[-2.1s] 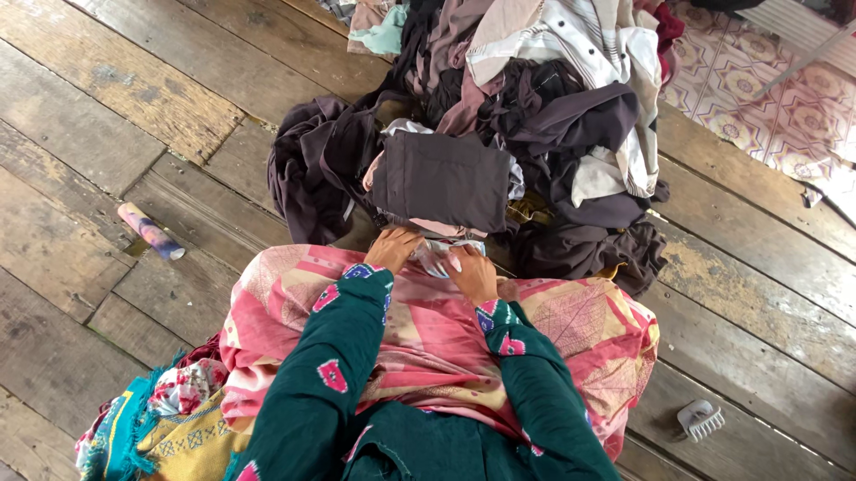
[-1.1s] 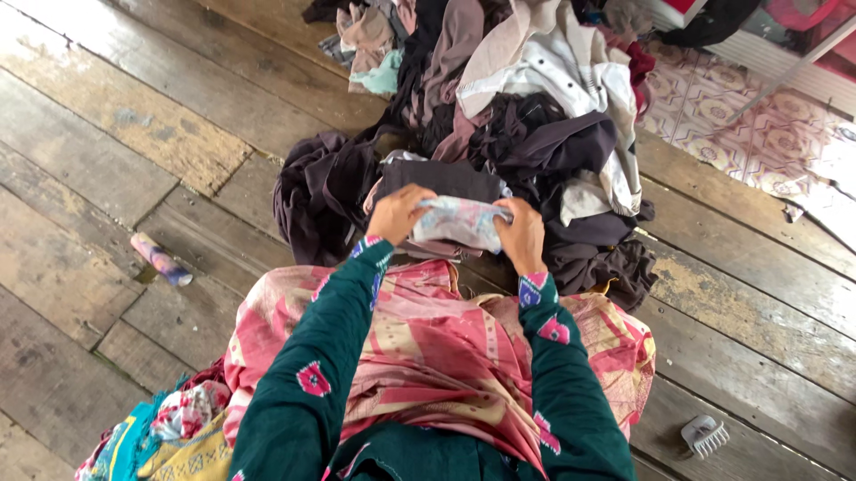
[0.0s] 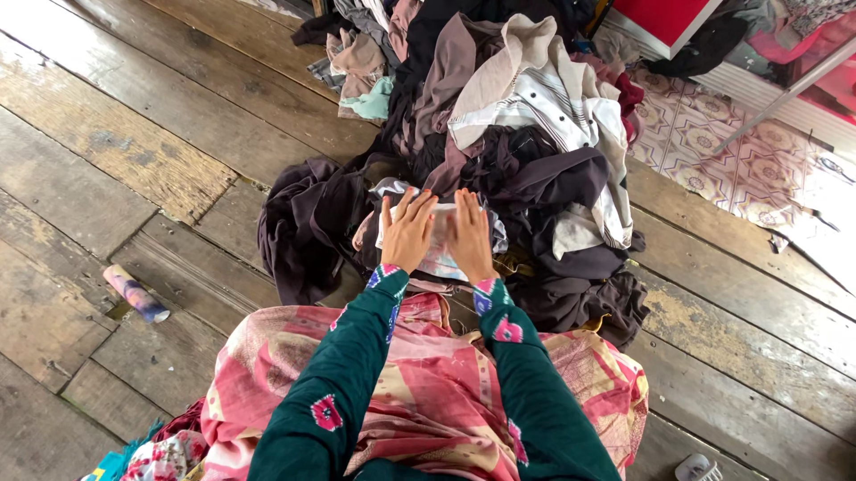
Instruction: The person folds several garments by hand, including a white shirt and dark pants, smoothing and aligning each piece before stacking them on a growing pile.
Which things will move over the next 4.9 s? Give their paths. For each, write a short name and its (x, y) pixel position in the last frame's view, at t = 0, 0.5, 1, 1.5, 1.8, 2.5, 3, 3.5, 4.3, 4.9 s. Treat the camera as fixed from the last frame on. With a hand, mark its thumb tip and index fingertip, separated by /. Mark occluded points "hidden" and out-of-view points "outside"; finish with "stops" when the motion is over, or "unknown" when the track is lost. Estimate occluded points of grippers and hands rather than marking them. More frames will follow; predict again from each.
left hand: (428, 218)/(432, 198) (411, 231)/(413, 209) (412, 225)/(413, 203) (410, 230)/(411, 207) (411, 228)/(412, 205) (411, 229)/(413, 207) (414, 226)/(411, 201) (449, 178)/(445, 150) (462, 153)/(458, 151) (478, 144)/(480, 138)
right hand: (453, 222)/(459, 194) (431, 232)/(441, 208) (432, 228)/(442, 205) (432, 232)/(441, 209) (433, 231)/(442, 208) (432, 231)/(443, 208) (433, 226)/(446, 202) (461, 196)/(474, 169) (490, 165)/(504, 142) (506, 156)/(515, 147)

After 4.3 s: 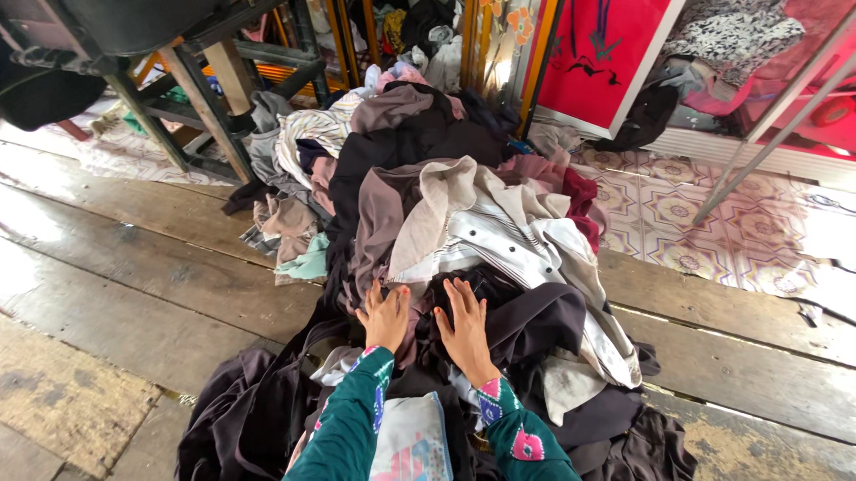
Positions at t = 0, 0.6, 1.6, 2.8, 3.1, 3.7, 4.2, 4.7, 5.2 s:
white and beige striped button shirt: (502, 238) (498, 240) (508, 304) (522, 399) (514, 407) (471, 432) (457, 434) (456, 425) (440, 399)
left hand: (406, 295)/(403, 290) (415, 296)/(415, 289) (464, 356)/(454, 329) (457, 363)/(431, 343) (460, 377)/(474, 379) (366, 397)/(414, 373) (447, 418)/(437, 394) (356, 419)/(385, 400) (291, 385)/(308, 351)
right hand: (438, 312)/(447, 282) (452, 301)/(460, 285) (494, 385)/(482, 363) (591, 423)/(567, 382) (593, 401)/(546, 387) (577, 430)/(527, 384) (519, 423)/(511, 415) (555, 394)/(512, 366) (599, 388)/(580, 365)

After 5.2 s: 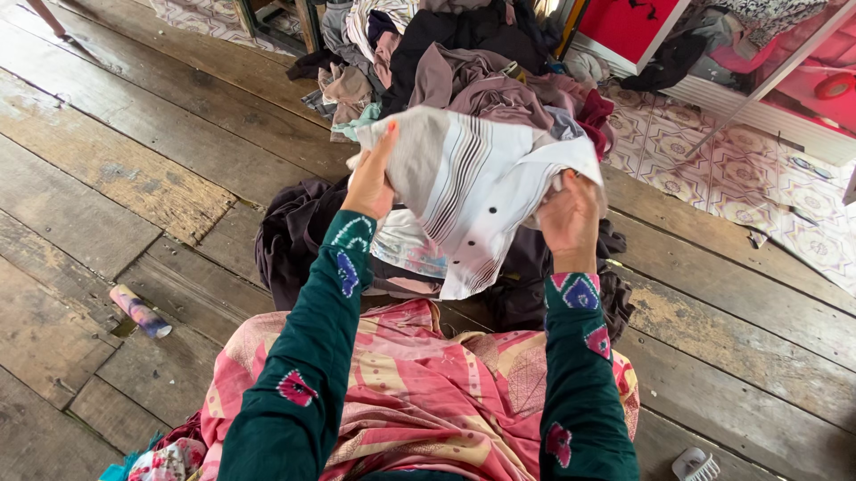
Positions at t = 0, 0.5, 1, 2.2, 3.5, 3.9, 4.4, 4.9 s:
white and beige striped button shirt: (471, 191) (466, 219) (459, 220) (433, 197) (431, 250) stops
left hand: (389, 136)/(398, 126) (377, 143)/(384, 156) (340, 139)/(348, 150) (316, 168)/(323, 185) (431, 246)/(424, 220) (428, 266)/(422, 237) (430, 231)/(419, 202) (428, 220)/(417, 195)
right hand: (580, 177)/(571, 166) (561, 190)/(531, 184) (564, 196)/(572, 191) (544, 236)/(551, 225) (517, 260)/(522, 256) (504, 231)/(505, 241) (486, 206)/(496, 200) (444, 228)/(445, 213)

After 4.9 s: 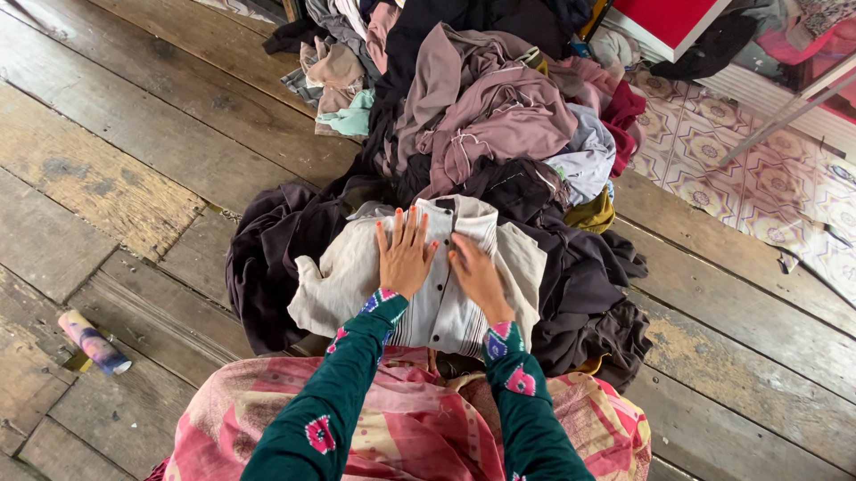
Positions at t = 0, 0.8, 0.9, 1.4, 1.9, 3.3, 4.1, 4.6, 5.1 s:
white and beige striped button shirt: (435, 277) (445, 269) (445, 265) (445, 270) (448, 278) (460, 276) (448, 273) (455, 275) (452, 289)
left hand: (435, 243)/(422, 214) (426, 194)/(421, 188) (423, 180)/(420, 175) (437, 202)/(418, 180) (474, 236)/(456, 212) (469, 191)/(449, 175) (529, 260)/(530, 229) (525, 262)/(524, 233) (510, 260)/(509, 224)
right hand: (454, 254)/(455, 236) (487, 205)/(499, 202) (495, 195)/(505, 193) (475, 222)/(485, 202) (538, 253)/(537, 236) (574, 260)/(583, 261) (564, 280)/(583, 281) (596, 273)/(607, 284) (567, 262)/(573, 251)

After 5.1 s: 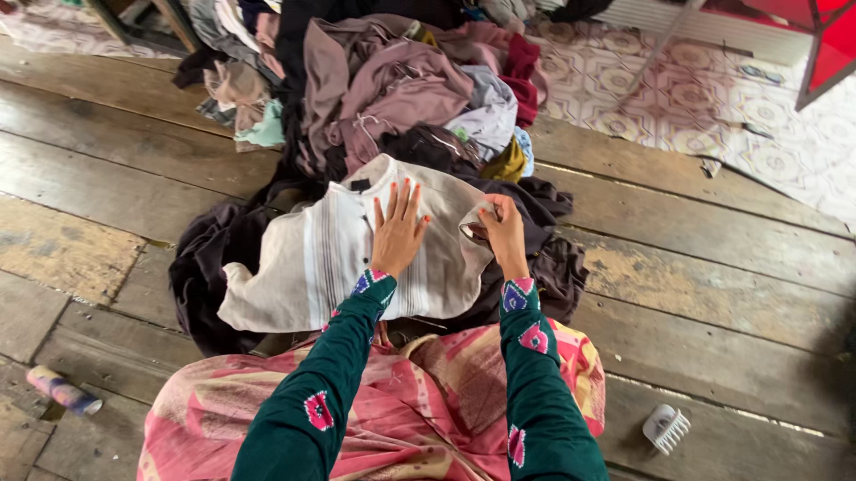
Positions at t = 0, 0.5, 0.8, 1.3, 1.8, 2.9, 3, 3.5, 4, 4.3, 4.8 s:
left hand: (426, 218)/(415, 185) (393, 239)/(384, 209) (395, 248)/(386, 217) (327, 276)/(311, 249) (265, 284)/(262, 288) (235, 259)/(242, 252) (232, 258)/(233, 246) (332, 270)/(310, 240) (322, 275)/(314, 248) (290, 272)/(286, 261) (317, 274)/(301, 248)
right hand: (481, 208)/(487, 197) (412, 251)/(421, 226) (410, 255)/(420, 229) (349, 268)/(362, 236) (322, 273)/(332, 240) (322, 276)/(333, 242) (321, 276)/(333, 243) (328, 279)/(330, 246) (322, 281)/(327, 242) (367, 256)/(368, 236) (419, 270)/(428, 246)

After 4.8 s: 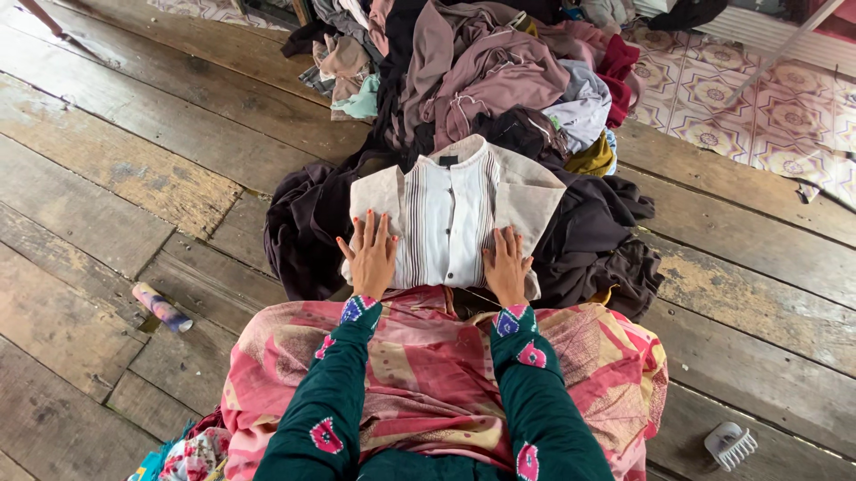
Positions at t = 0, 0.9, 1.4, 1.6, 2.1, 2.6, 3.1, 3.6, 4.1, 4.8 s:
white and beige striped button shirt: (452, 220) (452, 220) (453, 228) (455, 225) (454, 224) (464, 214) (489, 221) stops
left hand: (395, 239)/(383, 213) (404, 255)/(404, 234) (373, 266)/(350, 244) (372, 270)/(344, 256) (366, 238)/(370, 230) (359, 174)/(372, 154) (455, 160)/(482, 163) (448, 218)/(439, 212) (457, 219)/(444, 196) (472, 212)/(462, 191)
right hand: (485, 251)/(497, 230) (437, 255)/(440, 223) (382, 270)/(373, 233) (379, 284)/(376, 234) (388, 272)/(377, 233) (452, 250)/(452, 234) (513, 268)/(500, 257) (513, 276)/(505, 270) (526, 260)/(567, 262) (513, 235)/(546, 239)

